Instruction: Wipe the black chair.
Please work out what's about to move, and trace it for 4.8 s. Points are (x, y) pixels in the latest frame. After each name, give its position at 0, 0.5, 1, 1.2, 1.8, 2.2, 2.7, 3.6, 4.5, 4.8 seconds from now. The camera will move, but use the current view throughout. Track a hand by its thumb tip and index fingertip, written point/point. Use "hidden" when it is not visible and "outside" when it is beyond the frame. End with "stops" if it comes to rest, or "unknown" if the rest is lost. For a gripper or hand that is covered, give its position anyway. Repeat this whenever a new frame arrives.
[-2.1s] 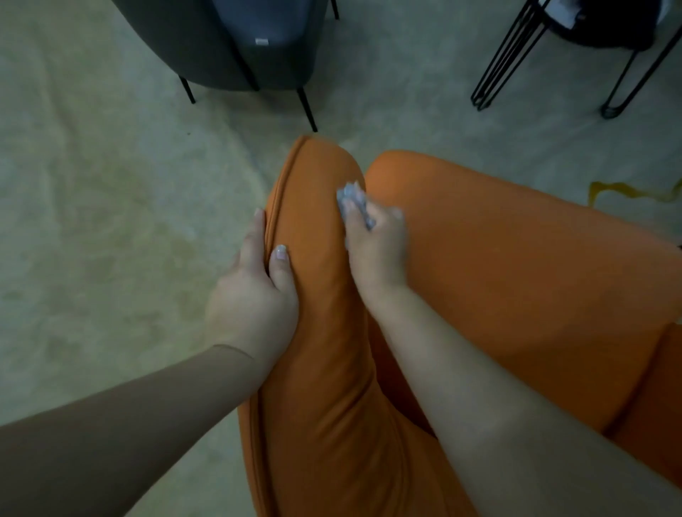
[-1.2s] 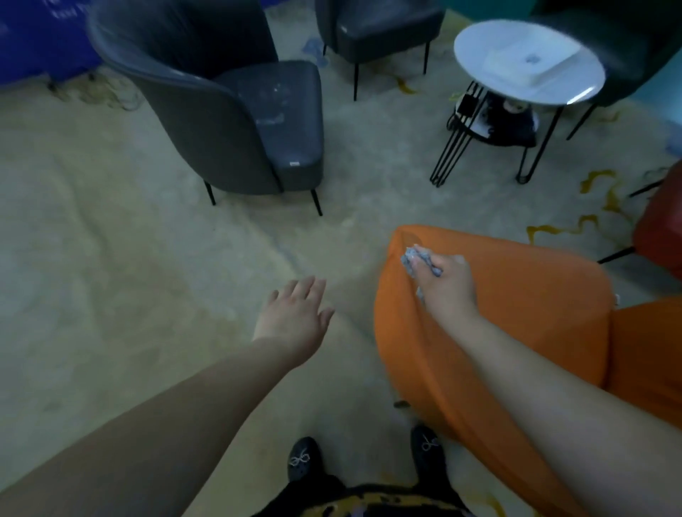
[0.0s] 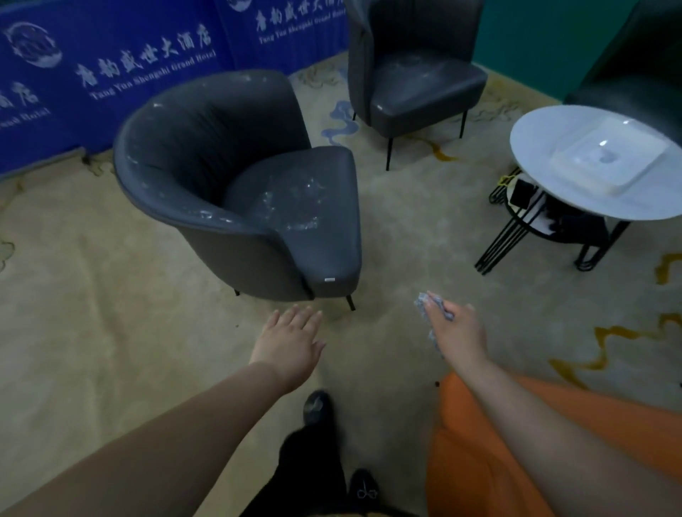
crumpled grey-white cloth: (430, 306) (432, 189) (431, 115) (412, 105) (339, 108) (312, 113) (302, 143) (275, 230) (267, 217) (274, 218)
left hand: (325, 334)/(320, 304) (339, 210)/(336, 189) (359, 161)/(347, 148) (360, 154)/(344, 146) (310, 175)/(290, 174) (306, 179)/(285, 184) (310, 201)/(292, 208) (293, 237)/(274, 236) (292, 237)/(272, 238) (296, 241)/(278, 238)
right hand: (429, 299)/(426, 297) (427, 185)/(425, 186) (428, 112)/(424, 118) (411, 99)/(407, 101) (335, 102)/(331, 106) (307, 111)/(304, 114) (300, 143)/(294, 144) (280, 232)/(269, 230) (268, 218)/(261, 216) (274, 219)/(266, 218)

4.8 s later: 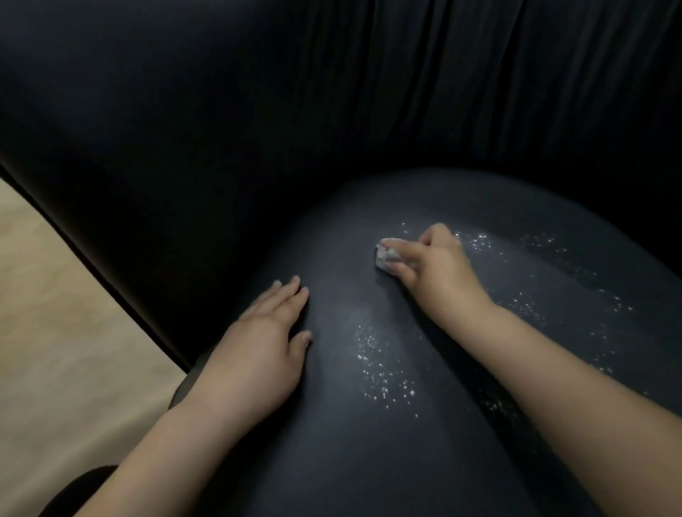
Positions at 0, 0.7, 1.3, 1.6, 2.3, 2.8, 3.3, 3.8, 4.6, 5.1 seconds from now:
crumpled grey-white cloth: (388, 257) (399, 279) (335, 365) (395, 321) (594, 344) (551, 339) (546, 325) (648, 332) (619, 383) (543, 344)
left hand: (310, 324)/(308, 271) (295, 321)/(306, 273) (301, 340)/(315, 291) (305, 344)/(320, 294) (394, 352)/(401, 298) (439, 360)/(442, 299) (432, 365)/(442, 305) (427, 367)/(436, 309) (435, 359)/(438, 301) (487, 374)/(445, 294)
right hand: (383, 255)/(384, 237) (391, 279)/(393, 260) (330, 376)/(331, 359) (385, 335)/(379, 308) (592, 327)/(580, 327) (542, 342)/(538, 338) (542, 325)/(546, 322) (649, 322)/(645, 320) (614, 374)/(607, 364) (536, 346)/(535, 339)

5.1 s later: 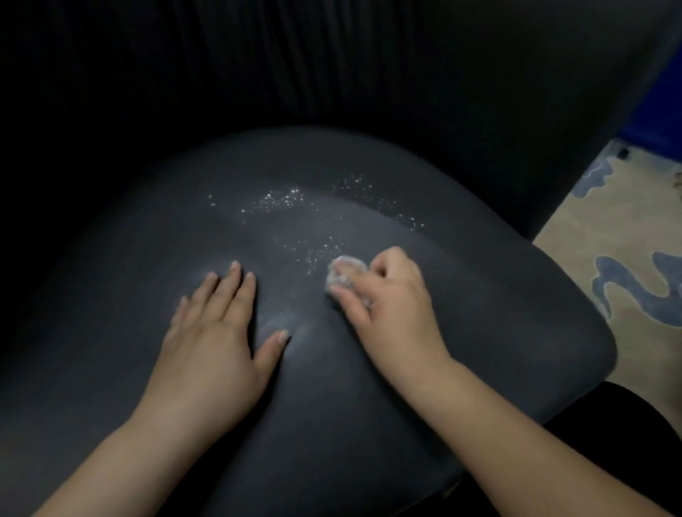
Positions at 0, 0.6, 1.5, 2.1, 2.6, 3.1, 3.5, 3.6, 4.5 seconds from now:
crumpled grey-white cloth: (345, 277) (417, 198) (296, 190) (284, 159) (193, 192) (240, 194) (295, 185) (325, 186) (310, 201)
left hand: (287, 324)/(248, 258) (289, 322)/(252, 257) (281, 296)/(238, 238) (220, 286)/(178, 260) (197, 301)/(134, 230) (195, 299)/(146, 235) (210, 300)/(148, 237) (210, 300)/(150, 238) (184, 314)/(154, 253)
right hand: (336, 281)/(342, 274) (414, 188)/(418, 190) (290, 193)/(304, 199) (278, 154)/(289, 153) (190, 198)/(201, 193) (233, 199)/(248, 194) (287, 193)/(299, 193) (314, 188)/(326, 188) (315, 213)/(311, 211)

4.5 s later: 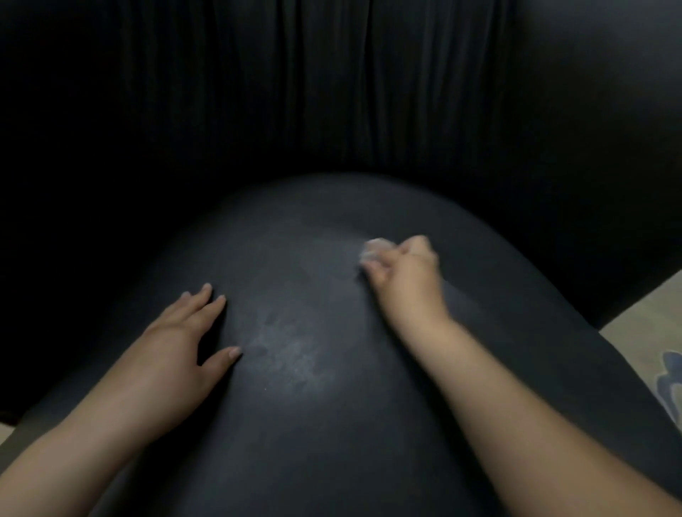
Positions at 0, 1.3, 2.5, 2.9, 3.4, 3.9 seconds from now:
crumpled grey-white cloth: (375, 253) (379, 262) outside outside outside outside
left hand: (244, 344)/(228, 280) (236, 419)/(195, 306) outside outside outside outside
right hand: (377, 265)/(374, 263) (375, 272)/(373, 246) outside outside outside outside

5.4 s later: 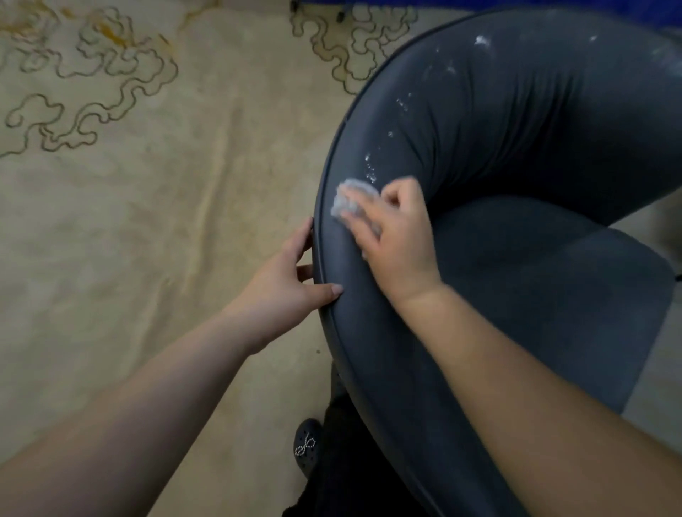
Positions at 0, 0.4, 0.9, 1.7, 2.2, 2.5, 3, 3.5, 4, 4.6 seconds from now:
crumpled grey-white cloth: (355, 203) (366, 177) (377, 141) (435, 72) (474, 47) (469, 43) (491, 47) (531, 25) (559, 17) (624, 30)
left hand: (343, 286)/(320, 209) (352, 213)/(332, 141) (349, 164)/(350, 97) (377, 107)/(406, 57) (421, 77)/(439, 32) (427, 67)/(447, 26) (470, 50)/(502, 6) (495, 31)/(554, 8) (488, 31)/(558, 11) (527, 27)/(577, 13)
right hand: (345, 208)/(351, 181) (359, 184)/(360, 158) (371, 145)/(377, 123) (428, 69)/(442, 61) (470, 42)/(481, 40) (464, 38)/(478, 27) (485, 42)/(502, 31) (530, 13)/(543, 16) (550, 9)/(567, 7) (619, 19)/(624, 31)

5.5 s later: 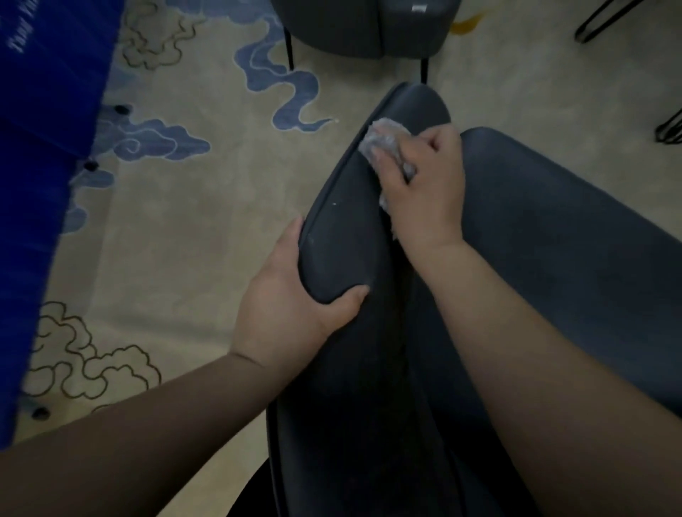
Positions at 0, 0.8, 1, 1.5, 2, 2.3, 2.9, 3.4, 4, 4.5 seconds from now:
crumpled grey-white cloth: (386, 147) (367, 182) (430, 91) (414, 98) (352, 169) (334, 215) (435, 125) (452, 148) (436, 155) (435, 257)
left hand: (369, 289)/(305, 210) (364, 294)/(305, 217) (367, 294)/(307, 215) (370, 291)/(307, 211) (363, 289)/(313, 228) (359, 299)/(314, 262) (402, 233)/(342, 156) (403, 225)/(383, 130) (396, 223)/(378, 133) (401, 219)/(379, 129)
right hand: (372, 146)/(378, 145) (356, 189)/(356, 169) (426, 81)/(424, 90) (406, 83)/(408, 85) (341, 178)/(345, 155) (327, 223)/(335, 215) (431, 128)/(422, 128) (449, 148)/(440, 144) (438, 150)/(430, 152) (424, 256)/(425, 269)

